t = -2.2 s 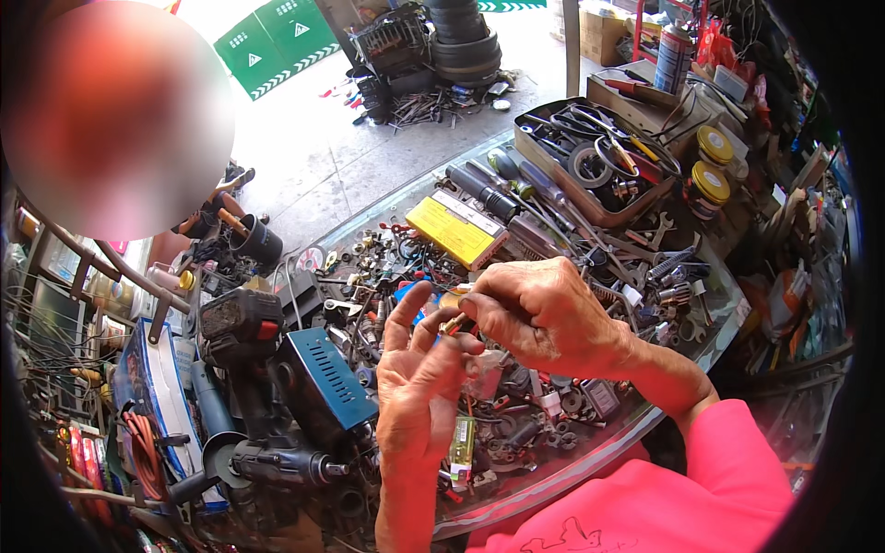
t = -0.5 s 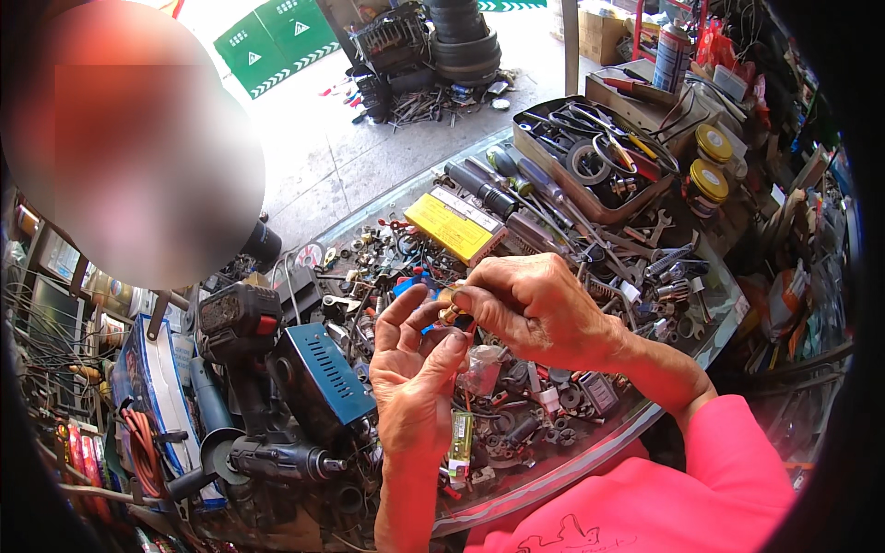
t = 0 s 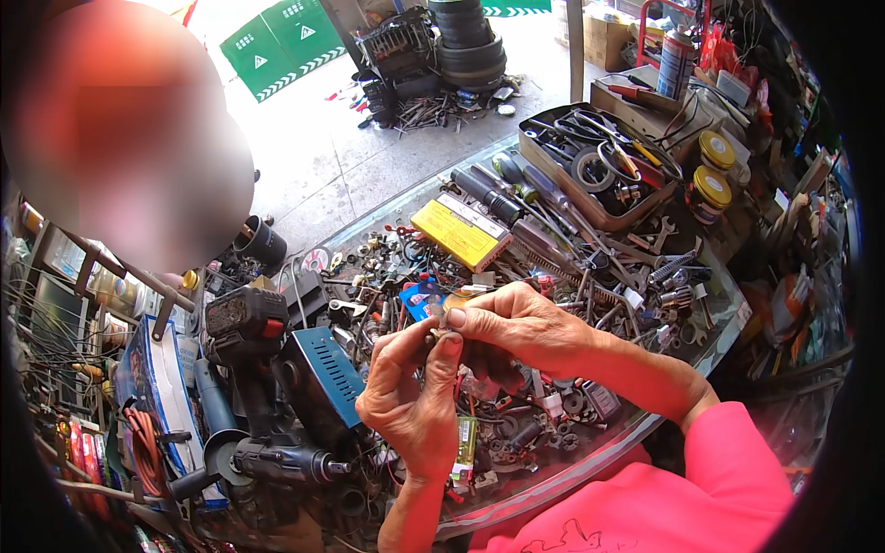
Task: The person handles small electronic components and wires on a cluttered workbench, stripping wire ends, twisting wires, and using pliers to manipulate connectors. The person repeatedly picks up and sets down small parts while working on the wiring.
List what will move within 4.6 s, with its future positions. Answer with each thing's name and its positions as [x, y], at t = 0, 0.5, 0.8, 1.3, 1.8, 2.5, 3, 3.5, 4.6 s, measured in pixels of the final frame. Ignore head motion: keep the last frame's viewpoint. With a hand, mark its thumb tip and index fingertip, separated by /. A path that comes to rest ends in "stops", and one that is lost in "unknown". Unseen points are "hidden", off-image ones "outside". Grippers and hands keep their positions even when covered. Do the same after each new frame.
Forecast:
small brass fitting: [437, 333] [444, 326] [452, 328] stops
left hand: [449, 341]/[426, 322] [453, 336]/[438, 316] [460, 335]/[446, 318] [462, 338]/[449, 318] [455, 336]/[442, 319] stops
right hand: [454, 311]/[462, 360] [465, 302]/[457, 297] [464, 304]/[470, 325] [472, 322]/[465, 303] [473, 325]/[467, 303] [473, 316]/[467, 300] stops

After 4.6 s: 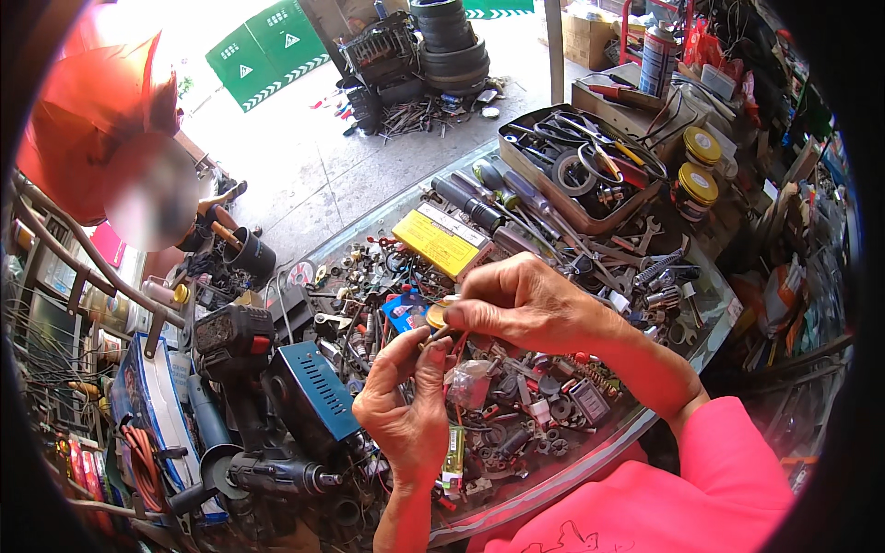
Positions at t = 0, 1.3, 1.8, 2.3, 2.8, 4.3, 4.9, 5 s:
small brass fitting: [436, 337] [433, 345] [432, 341] [431, 347] [433, 347] hidden [372, 349] [379, 351]
left hand: [436, 348]/[422, 332] [403, 342]/[396, 321] [413, 342]/[405, 317] [408, 345]/[413, 317] [420, 343]/[425, 324] [426, 341]/[443, 335] [343, 353]/[373, 320] [349, 353]/[380, 325]
right hand: [453, 326]/[451, 317] [453, 325]/[445, 319] [453, 322]/[442, 315] [451, 324]/[446, 316] [453, 324]/[448, 315] [452, 328]/[454, 322] [499, 312]/[507, 301] [512, 332]/[518, 322]

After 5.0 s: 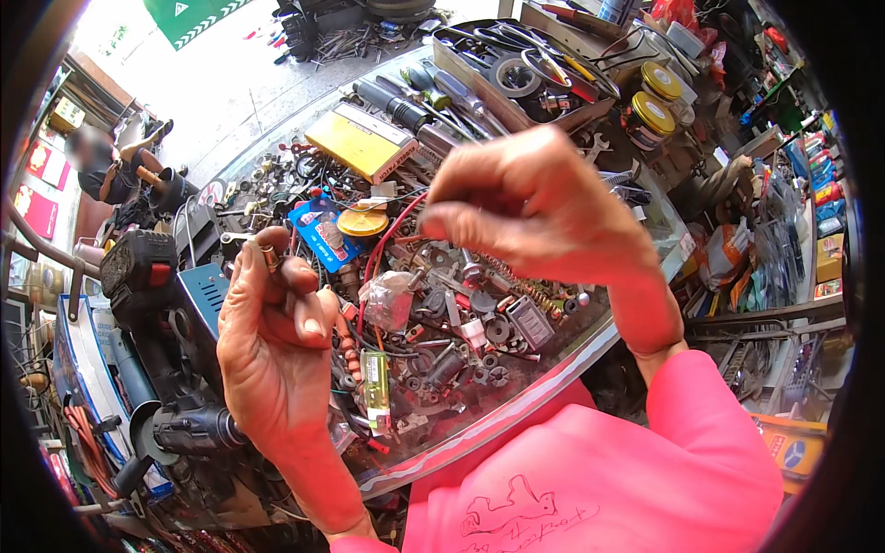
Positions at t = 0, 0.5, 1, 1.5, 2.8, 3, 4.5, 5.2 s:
small brass fitting: [270, 257] hidden hidden hidden [348, 293] [348, 292] hidden [327, 288]
thin metal pin tool: hidden hidden hidden hidden hidden hidden [369, 219] [356, 272]
small clear plastic bag: [389, 299] [380, 302] [390, 285] [381, 291] [422, 247] [429, 257] hidden hidden
left hand: [235, 262]/[271, 225] [310, 274]/[322, 258] [413, 310]/[405, 296] [359, 306]/[349, 296] [359, 294]/[344, 287] [359, 295]/[344, 288] [310, 286]/[307, 266] [299, 292]/[331, 253]
right hand: [433, 226]/[441, 217] [421, 288]/[419, 272] [462, 215]/[469, 203] [465, 223]/[466, 204] [447, 230]/[451, 218] [459, 260]/[453, 241] [396, 225]/[375, 198] [399, 272]/[392, 231]

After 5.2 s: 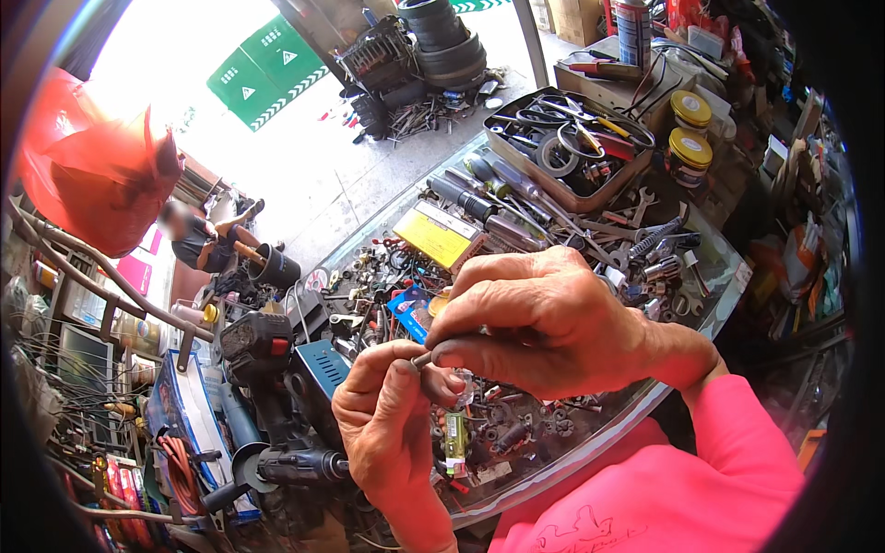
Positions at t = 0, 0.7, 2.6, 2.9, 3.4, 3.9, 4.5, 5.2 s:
small brass fitting: [413, 365] [422, 347] [441, 346] [429, 342] [438, 339] [443, 336] [437, 335] [385, 333]
thin metal pin tool: [426, 358] [429, 337] [448, 336] [439, 327] [442, 333] [449, 331] [445, 325] [422, 331]
left hand: [395, 368]/[415, 342] [416, 351]/[430, 329] [438, 351]/[438, 333] [424, 349]/[431, 330] [437, 344]/[442, 328] [440, 344]/[441, 325] [433, 335]/[435, 319] [404, 334]/[368, 333]
right hand: [450, 357]/[447, 332] [451, 321]/[462, 306] [452, 327]/[479, 315] [452, 329]/[457, 299] [449, 328]/[465, 309] [451, 329]/[481, 307] [455, 329]/[464, 305] [442, 341]/[428, 316]

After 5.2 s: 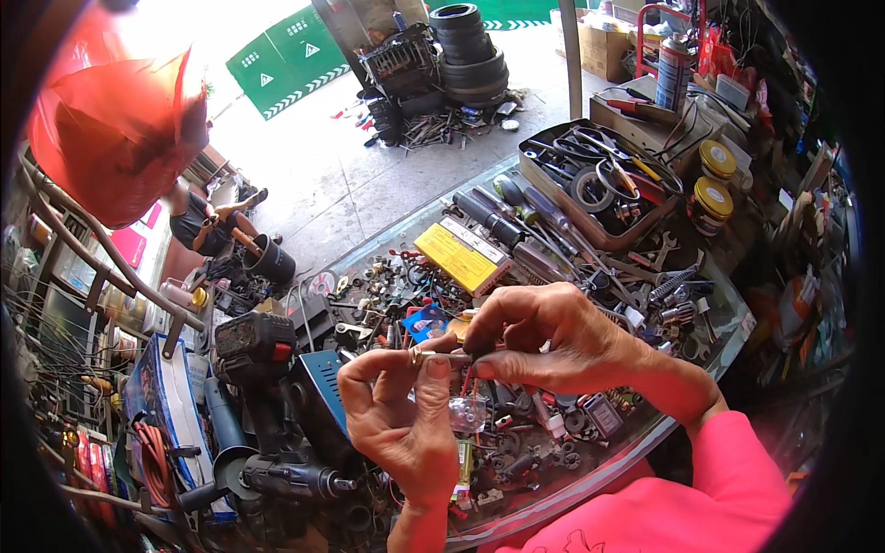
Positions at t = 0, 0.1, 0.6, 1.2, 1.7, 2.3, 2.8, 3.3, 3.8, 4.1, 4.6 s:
small brass fitting: [418, 357] [414, 356] [429, 348] [463, 356] hidden hidden hidden [489, 352] hidden hidden hidden
thin metal pin tool: [458, 358] [452, 358] [455, 351] hidden hidden hidden hidden [580, 316] [541, 345] [553, 335] hidden
left hand: [439, 361]/[398, 355] [436, 360]/[403, 356] [429, 353]/[420, 352] [459, 359]/[443, 330] [418, 350]/[453, 342] [411, 366]/[420, 341] [442, 352]/[460, 331] [443, 354]/[468, 336] [495, 378]/[487, 354] [454, 353]/[476, 343] [524, 371]/[521, 343]
right hand: [481, 371]/[464, 343] [478, 372]/[463, 348] [475, 355]/[492, 361] [482, 333]/[507, 342] [470, 350]/[490, 330] [476, 355]/[499, 337] [479, 350]/[502, 344] [493, 338]/[515, 330] [493, 355]/[530, 344] [505, 344]/[538, 336] [573, 284]/[579, 297]

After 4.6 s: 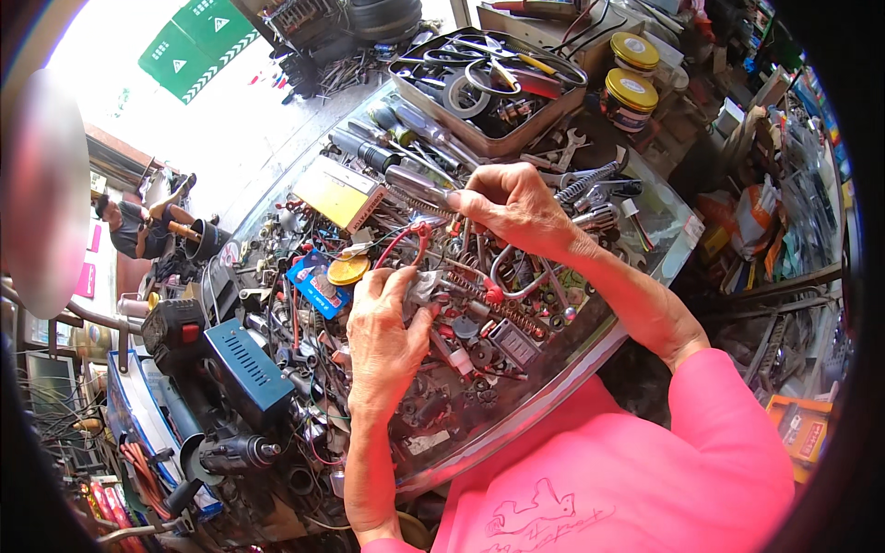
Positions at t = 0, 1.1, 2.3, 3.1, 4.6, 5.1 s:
small clear plastic bag: [422, 288] [338, 332] hidden hidden hidden hidden
red wires with connector: [394, 243] [413, 235] [388, 252] [297, 331] [290, 335] [290, 335]
left hand: [422, 305]/[412, 274] [433, 274]/[434, 264] [371, 293]/[356, 276] [305, 323]/[280, 320] [377, 266]/[382, 245] [337, 274]/[336, 262]
right hand: [452, 202]/[467, 215] [469, 251]/[485, 238] [468, 273]/[488, 261] [468, 274]/[489, 262] [465, 280]/[483, 262] [467, 288]/[484, 271]

